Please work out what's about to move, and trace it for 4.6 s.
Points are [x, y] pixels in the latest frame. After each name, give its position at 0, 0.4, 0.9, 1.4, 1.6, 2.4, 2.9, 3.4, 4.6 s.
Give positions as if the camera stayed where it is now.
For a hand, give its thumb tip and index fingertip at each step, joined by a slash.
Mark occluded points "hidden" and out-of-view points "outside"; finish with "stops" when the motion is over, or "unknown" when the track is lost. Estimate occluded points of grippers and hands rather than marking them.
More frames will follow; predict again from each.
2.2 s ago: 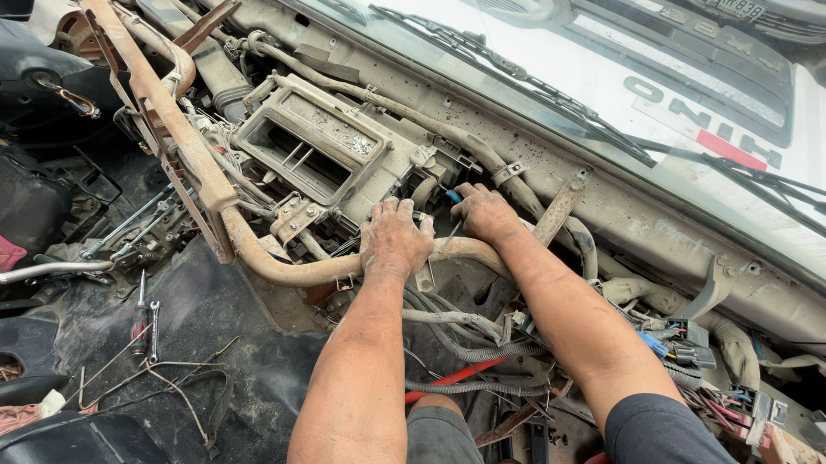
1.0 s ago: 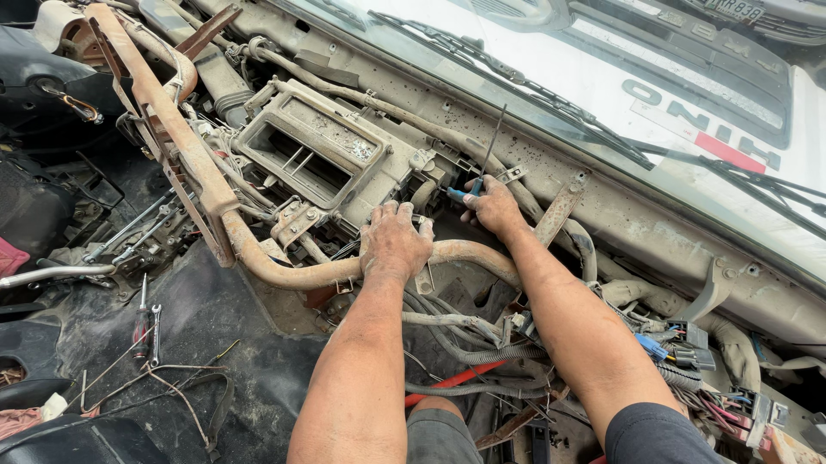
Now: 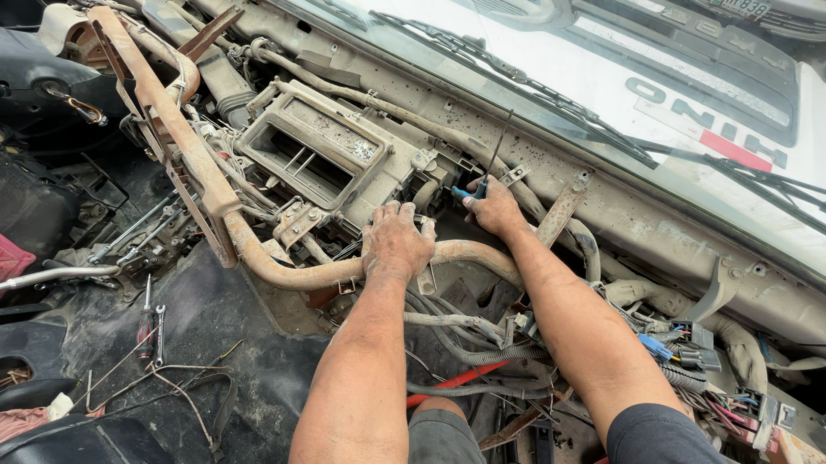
blue T-handle wrench: [481, 187] [481, 189] [480, 189] [471, 199] [478, 191] [478, 190] [482, 189] [477, 189] [462, 224]
right hand: [466, 200]/[470, 189] [464, 201]/[470, 190] [466, 197]/[467, 193] [458, 207]/[457, 203] [462, 202]/[465, 198] [465, 201]/[467, 192] [465, 196]/[465, 189] [464, 202]/[462, 191] [469, 232]/[443, 202]

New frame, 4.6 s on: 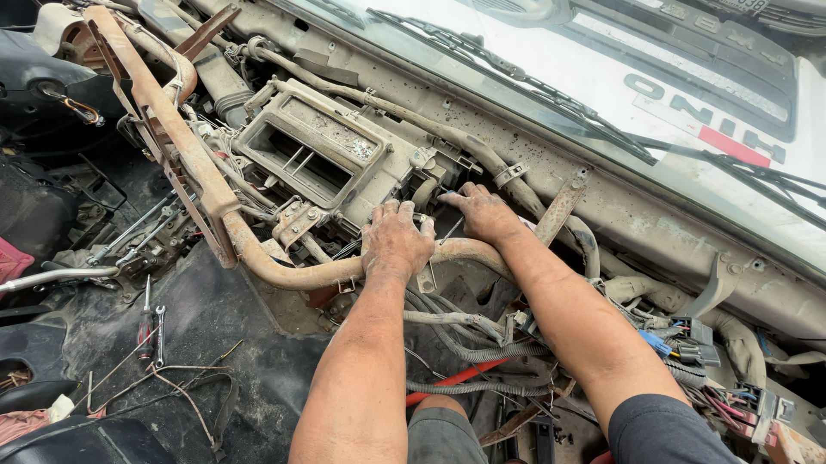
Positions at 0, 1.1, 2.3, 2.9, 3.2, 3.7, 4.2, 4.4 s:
blue T-handle wrench: [460, 220] [466, 177] [443, 176] [460, 177] [458, 174] [463, 185] stops
right hand: [467, 228]/[441, 198] [445, 188]/[441, 195] [436, 192]/[444, 193] [448, 188]/[451, 192] [451, 193]/[450, 188] [444, 191]/[437, 202] stops

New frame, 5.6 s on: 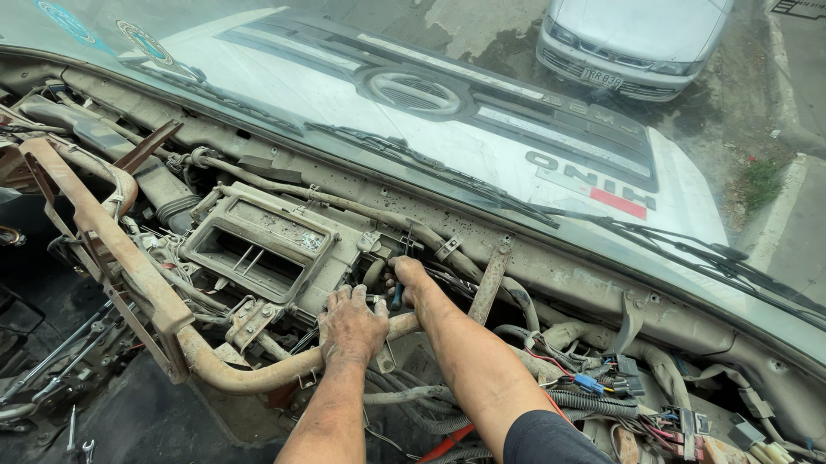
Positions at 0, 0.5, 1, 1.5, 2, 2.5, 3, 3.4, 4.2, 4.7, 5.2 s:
blue T-handle wrench: [405, 254] [406, 257] [404, 255] [405, 255] [402, 255] [399, 286] [394, 256] [403, 265] [425, 250] [416, 271] [423, 262]
right hand: [390, 260]/[387, 265] [389, 261]/[387, 265] [389, 259]/[386, 266] [389, 259]/[388, 265] [387, 258]/[387, 267] [389, 258]/[389, 262] [385, 252]/[392, 260] [429, 222]/[396, 252] [407, 252]/[403, 249] [403, 246]/[408, 266] [409, 269]/[413, 263]

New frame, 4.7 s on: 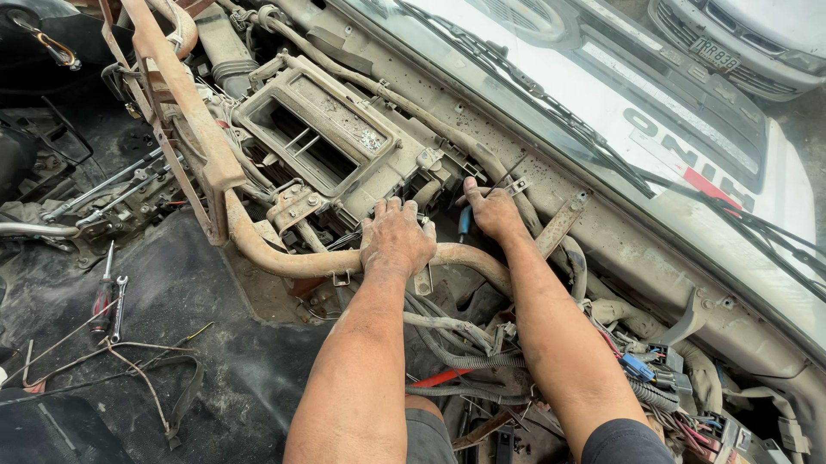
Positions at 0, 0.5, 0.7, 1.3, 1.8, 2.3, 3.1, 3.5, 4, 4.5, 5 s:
blue T-handle wrench: [470, 210] [478, 203] [482, 194] [482, 189] [460, 210] [481, 196] [454, 217] [480, 198] [476, 196] [473, 199] [480, 194]
right hand: [465, 180]/[462, 203] [463, 206]/[467, 201] [468, 198]/[475, 205] [468, 194]/[472, 194] [467, 219]/[447, 188] [459, 196]/[462, 201] [472, 212]/[448, 184] [458, 199]/[455, 198] [455, 202]/[455, 192] [454, 207]/[460, 198] [461, 195]/[456, 199]

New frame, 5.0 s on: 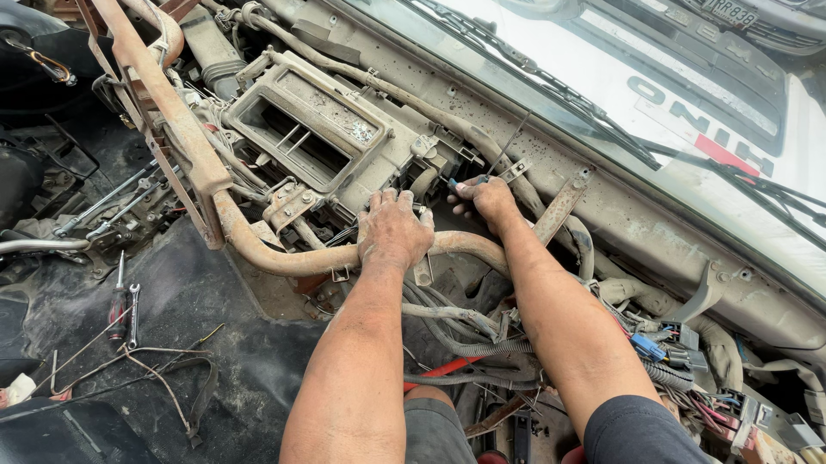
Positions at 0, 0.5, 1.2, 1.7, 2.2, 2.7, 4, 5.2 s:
blue T-handle wrench: [479, 182] [457, 198] [475, 180] [453, 204] [476, 179] [463, 188] [451, 207] [449, 207]
right hand: [460, 185]/[456, 188] [460, 205]/[449, 177] [457, 184]/[452, 187] [459, 210]/[437, 178] [457, 180]/[453, 186] [451, 196]/[452, 181] [463, 211]/[443, 175] [459, 214]/[437, 188]

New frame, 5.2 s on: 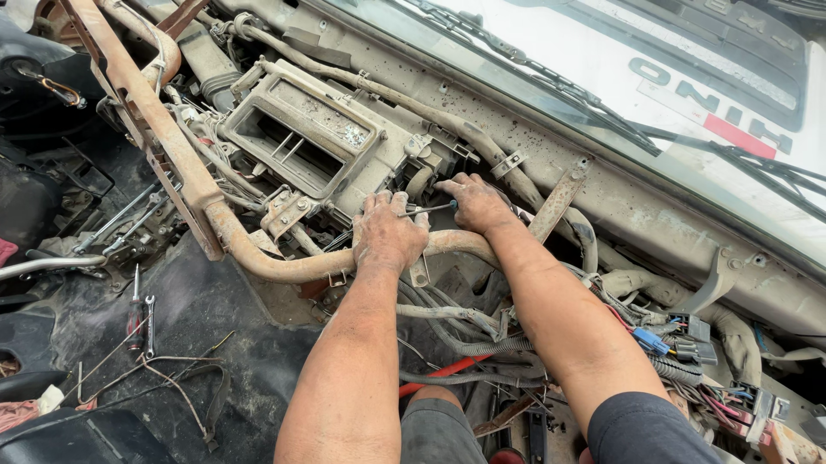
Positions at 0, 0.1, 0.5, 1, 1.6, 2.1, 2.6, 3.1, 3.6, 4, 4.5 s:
blue T-handle wrench: [450, 204] [458, 197] [472, 177] [454, 201] [471, 180] [469, 182] [467, 187] [470, 186] [454, 200] [449, 168] [438, 174]
right hand: [461, 210]/[437, 185] [457, 210]/[447, 184] [452, 187]/[452, 183] [457, 205]/[443, 172] [450, 181]/[446, 184] [456, 175]/[450, 178] [455, 176]/[445, 188] [456, 175]/[447, 186] [453, 200]/[444, 171] [442, 194]/[442, 193] [435, 182]/[446, 182]

